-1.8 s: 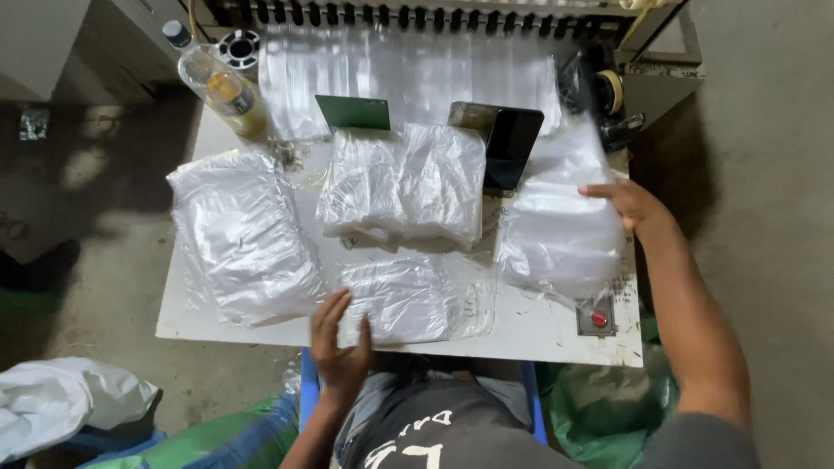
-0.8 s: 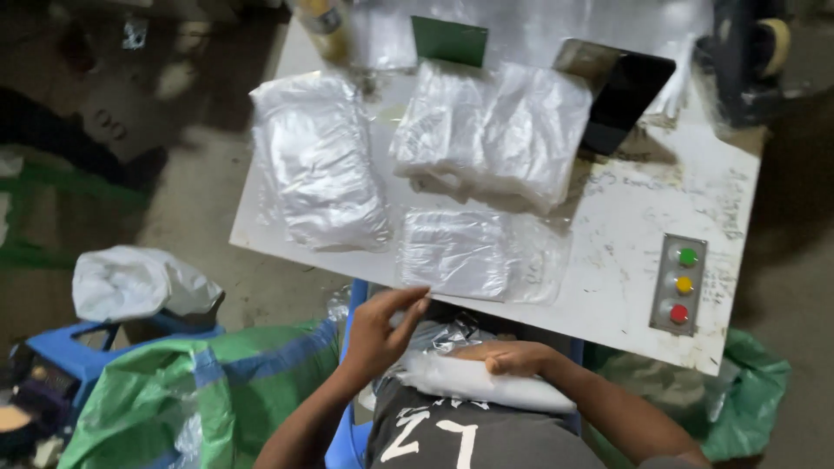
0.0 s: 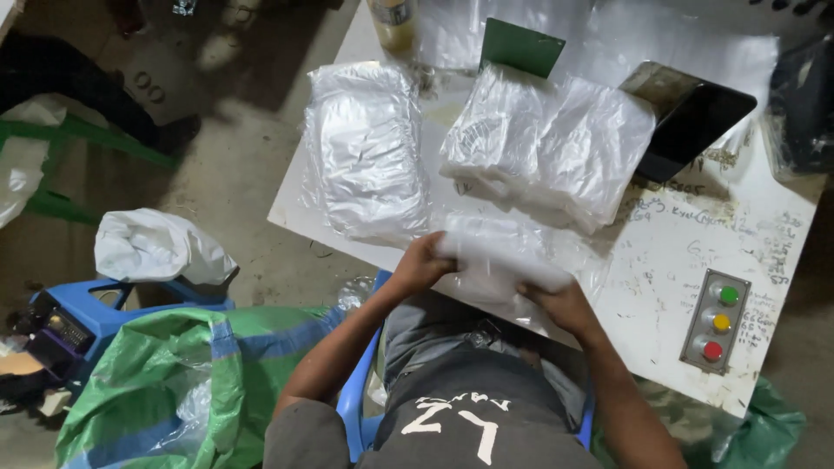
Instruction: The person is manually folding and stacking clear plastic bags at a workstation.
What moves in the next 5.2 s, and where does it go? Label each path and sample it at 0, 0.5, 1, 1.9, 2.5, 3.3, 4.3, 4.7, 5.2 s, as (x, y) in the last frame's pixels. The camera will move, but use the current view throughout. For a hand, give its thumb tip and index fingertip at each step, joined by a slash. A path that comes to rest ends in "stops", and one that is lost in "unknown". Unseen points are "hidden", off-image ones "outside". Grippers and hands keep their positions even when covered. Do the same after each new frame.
bundle of clear plastic bags: (502, 264) (517, 257) (513, 266) (524, 300) (604, 321) (540, 291) (529, 281) (533, 285) (523, 297)
single clear plastic bag: hidden hidden hidden (362, 150) (499, 280) (490, 269) (511, 261) (519, 257) (511, 256)
left hand: (461, 266)/(451, 247) (484, 250)/(482, 220) (488, 251)/(470, 212) (393, 191)/(388, 191) (453, 231)/(505, 244) (462, 243)/(464, 241) (476, 257)/(504, 231) (479, 263)/(495, 267) (472, 267)/(475, 259)
right hand: (521, 289)/(532, 266) (458, 263)/(475, 220) (554, 258)/(551, 250) (545, 318)/(541, 289) (618, 356)/(633, 323) (598, 324)/(591, 286) (535, 311)/(532, 278) (539, 308)/(537, 287) (533, 335)/(531, 307)

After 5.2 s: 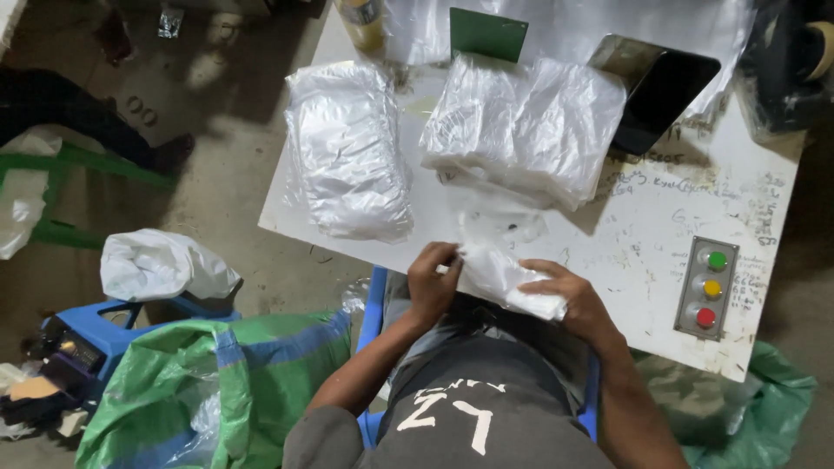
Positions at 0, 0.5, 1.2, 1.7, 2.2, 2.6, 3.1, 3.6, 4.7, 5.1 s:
bundle of clear plastic bags: (511, 280) (530, 264) (497, 250) (489, 266) (515, 259) (508, 307) (511, 320) (502, 303) (509, 234) (494, 234)
single clear plastic bag: (495, 241) (507, 244) (496, 246) (522, 266) (555, 258) (521, 266) (511, 314) (497, 303) (505, 237) (491, 235)
left hand: (459, 255)/(460, 247) (493, 274)/(491, 273) (544, 309)/(541, 307) (544, 327)/(543, 289) (497, 270)/(499, 238) (501, 274)/(498, 263) (520, 274)/(508, 255) (506, 274)/(498, 268) (538, 274)/(541, 268) (529, 278)/(525, 282)
right hand: (524, 317)/(520, 290) (535, 286)/(545, 266) (542, 274)/(540, 268) (565, 262)/(572, 248) (472, 269)/(494, 223) (508, 291)/(506, 270) (536, 270)/(539, 250) (599, 276)/(580, 251) (806, 182)/(805, 174) (549, 261)/(554, 258)

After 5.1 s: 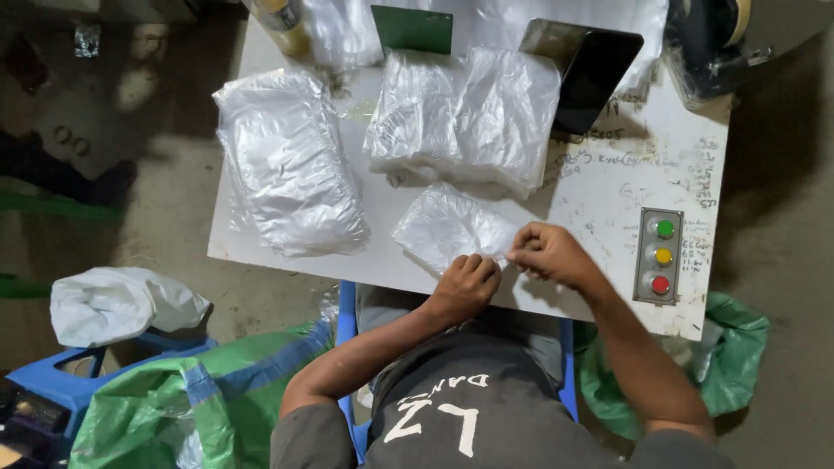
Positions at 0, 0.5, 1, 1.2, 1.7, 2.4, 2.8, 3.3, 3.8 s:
bundle of clear plastic bags: (452, 232) (482, 264) (421, 121) (409, 116) (413, 103) stops
single clear plastic bag: (452, 232) (484, 262) (425, 119) hidden hidden hidden hidden hidden hidden
bundle of clear plastic bags: (365, 29) (365, 29) (365, 29) (365, 29) (365, 29) outside outside (434, 209) (468, 292)
bundle of clear plastic bags: (573, 16) (573, 16) (573, 16) (573, 16) (573, 16) (569, 19) (642, 23) (642, 201) (642, 201)
left hand: (494, 269)/(491, 274) (497, 312)/(491, 292) (405, 159)/(391, 121) (431, 114)/(424, 75) (465, 99)/(449, 67) outside/(352, 42) outside (402, 227)/(389, 195) (463, 239)/(456, 244)
right hand: (511, 251)/(516, 247) (555, 255)/(499, 254) (443, 163)/(444, 125) (467, 119)/(476, 91) (472, 131)/(483, 97) (606, 7)/(629, 34) (672, 50)/(695, 42) (557, 271)/(537, 214) (496, 245)/(495, 234)

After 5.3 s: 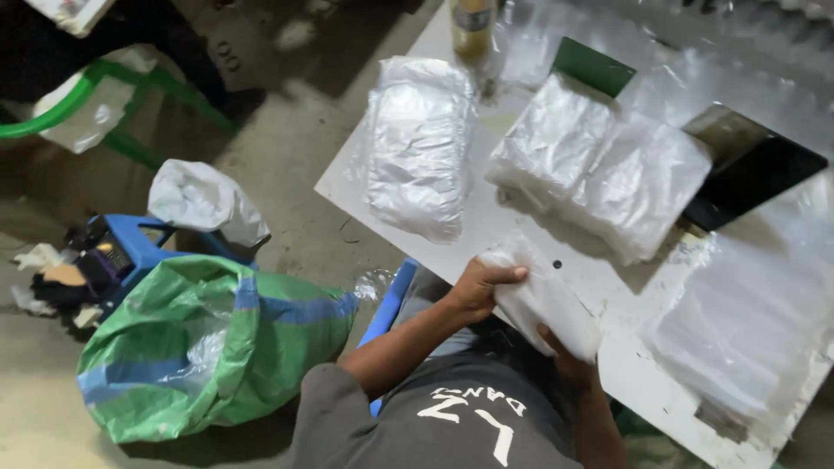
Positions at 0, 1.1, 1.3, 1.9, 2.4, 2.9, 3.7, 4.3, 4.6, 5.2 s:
bundle of clear plastic bags: (545, 302) (757, 379) (630, 339) (604, 325) (617, 322) (575, 320) (559, 300) (588, 288) (573, 275) (542, 272)
single clear plastic bag: hidden (600, 290) (559, 291) (538, 288) (542, 286) (515, 276) (553, 302) (596, 272) (583, 274) (565, 278)
left hand: (528, 270)/(523, 257) (541, 246)/(562, 259) (492, 236)/(553, 267) (485, 250)/(482, 253) (498, 263)/(498, 266) (461, 243)/(460, 251) (516, 270)/(536, 254) (560, 323)/(563, 319) (570, 370)/(575, 365) (524, 282)/(533, 251)
right hand: (534, 328)/(541, 297) (605, 379)/(609, 345) (603, 372)/(617, 345) (605, 359)/(596, 327) (620, 353)/(618, 321) (572, 330)/(582, 318) (555, 319)/(554, 299) (574, 309)/(579, 302) (588, 304)/(570, 302) (630, 278)/(619, 258)

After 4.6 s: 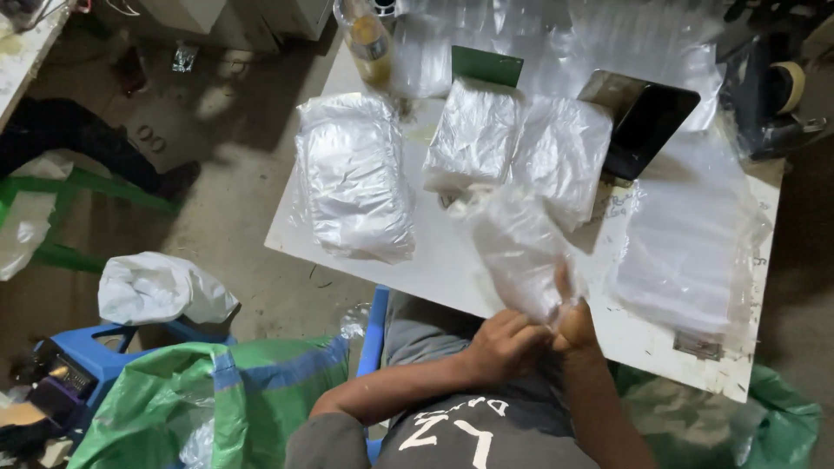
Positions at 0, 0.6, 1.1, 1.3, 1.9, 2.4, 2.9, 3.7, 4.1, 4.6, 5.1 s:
bundle of clear plastic bags: (519, 254) (493, 259) (510, 251) (507, 250) (500, 249) (500, 249) (500, 249) (500, 249) hidden hidden hidden
bundle of clear plastic bags: (684, 241) (684, 241) (684, 241) (684, 241) (692, 242) (697, 294) (562, 376) (517, 293) (494, 257) (510, 256) (489, 260)
single clear plastic bag: (519, 251) (509, 259) (544, 252) (519, 246) (520, 249) (520, 249) (520, 249) (520, 249) hidden hidden hidden
left hand: (548, 344)/(551, 337) (487, 274)/(486, 243) (475, 256)/(475, 224) (475, 255)/(467, 223) (448, 264)/(440, 247) (611, 320)/(589, 244) (499, 352)/(501, 372) (475, 310)/(480, 264) (465, 262)/(437, 228) (482, 254)/(480, 224) (485, 260)/(445, 215)
right hand: (550, 277)/(533, 280) (579, 242)/(565, 227) (444, 262)/(469, 217) (522, 281)/(538, 246) (740, 195)/(753, 202) (687, 335)/(704, 316) (555, 383)/(498, 356) (546, 308)/(556, 283) (518, 275)/(552, 241) (484, 259)/(512, 226) (511, 280)/(510, 265)

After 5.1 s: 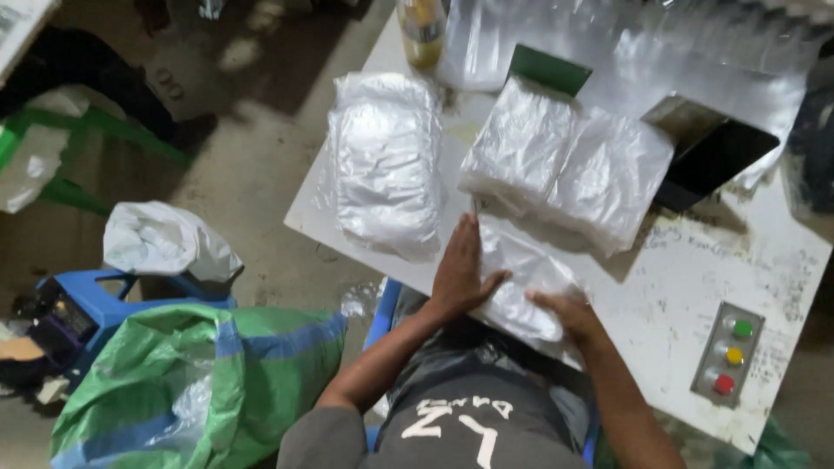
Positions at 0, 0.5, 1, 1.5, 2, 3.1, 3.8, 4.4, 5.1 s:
bundle of clear plastic bags: (524, 284) (526, 303) (583, 340) (609, 338) (606, 335) (547, 334) (555, 306) (559, 283) (528, 304)
single clear plastic bag: hidden (386, 169) (530, 275) (542, 300) (518, 284) (527, 293) (538, 284) (552, 256) (546, 306)
left hand: (510, 274)/(475, 221) (399, 200)/(382, 199) (512, 271)/(522, 257) (499, 286)/(510, 266) (451, 260)/(474, 263) (468, 274)/(467, 270) (502, 293)/(494, 294) (542, 318)/(544, 311) (575, 377)/(586, 339)
right hand: (530, 296)/(531, 280) (550, 309)/(539, 285) (597, 359)/(599, 342) (604, 369)/(619, 339) (617, 365)/(610, 327) (551, 343)/(567, 315) (574, 329)/(577, 291) (551, 315)/(558, 306) (625, 295)/(611, 283)

